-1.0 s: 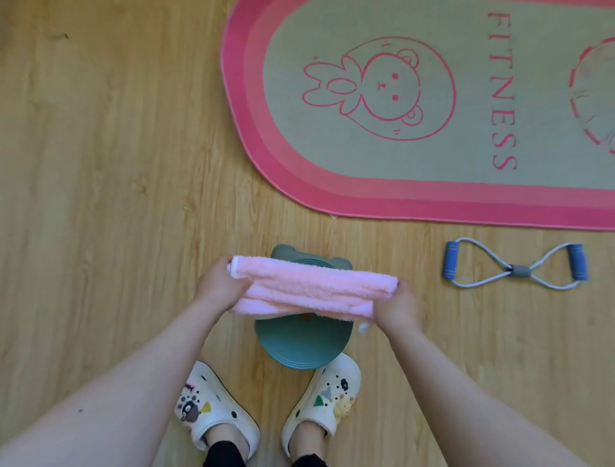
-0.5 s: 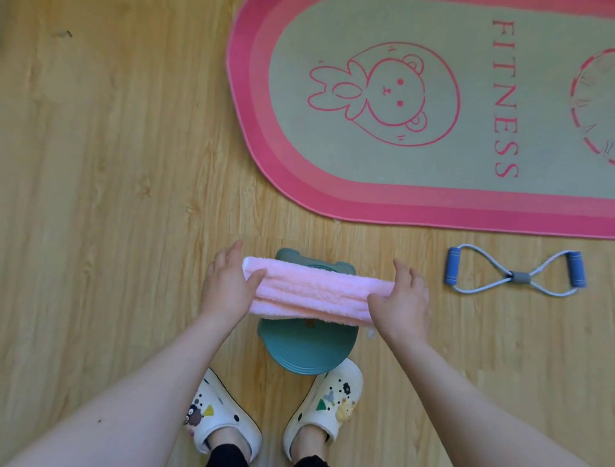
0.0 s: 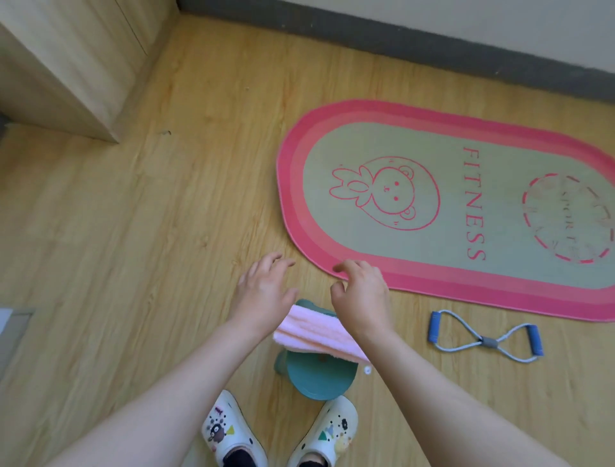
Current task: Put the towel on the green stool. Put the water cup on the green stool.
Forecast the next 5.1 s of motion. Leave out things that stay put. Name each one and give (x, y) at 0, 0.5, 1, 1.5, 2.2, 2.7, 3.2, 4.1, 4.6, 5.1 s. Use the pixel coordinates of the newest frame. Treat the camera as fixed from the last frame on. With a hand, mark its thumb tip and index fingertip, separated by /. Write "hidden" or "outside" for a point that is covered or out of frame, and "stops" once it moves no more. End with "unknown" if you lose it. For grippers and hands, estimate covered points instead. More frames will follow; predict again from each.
white water cup with red lid: hidden hidden outside outside outside outside outside hidden outside (337, 419)
left hand: (295, 283)/(292, 255) outside unknown
right hand: (341, 280)/(335, 264) outside unknown

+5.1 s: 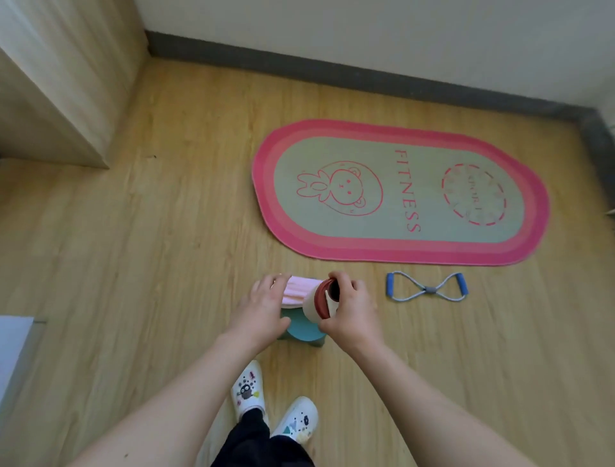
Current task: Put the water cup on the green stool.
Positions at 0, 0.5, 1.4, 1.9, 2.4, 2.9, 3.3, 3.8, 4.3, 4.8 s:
white water cup with red lid: (323, 300) (310, 319) (308, 319) (308, 318) (308, 318) (308, 318) (308, 318) hidden hidden hidden
left hand: (286, 316)/(288, 270) (293, 318)/(298, 288) (288, 310)/(296, 285) (335, 286)/(341, 259) (463, 250)/(467, 220) (462, 233)/(467, 209) (424, 248)/(432, 231) (402, 263)/(409, 241) (401, 256)/(408, 234) (400, 248)/(406, 226)
right hand: (324, 321)/(330, 276) (313, 327)/(315, 299) (306, 327)/(314, 298) (363, 276)/(367, 261) (500, 246)/(497, 234) (517, 233)/(510, 220) (462, 246)/(454, 234) (433, 257)/(423, 236) (431, 250)/(422, 231) (427, 243)/(420, 223)

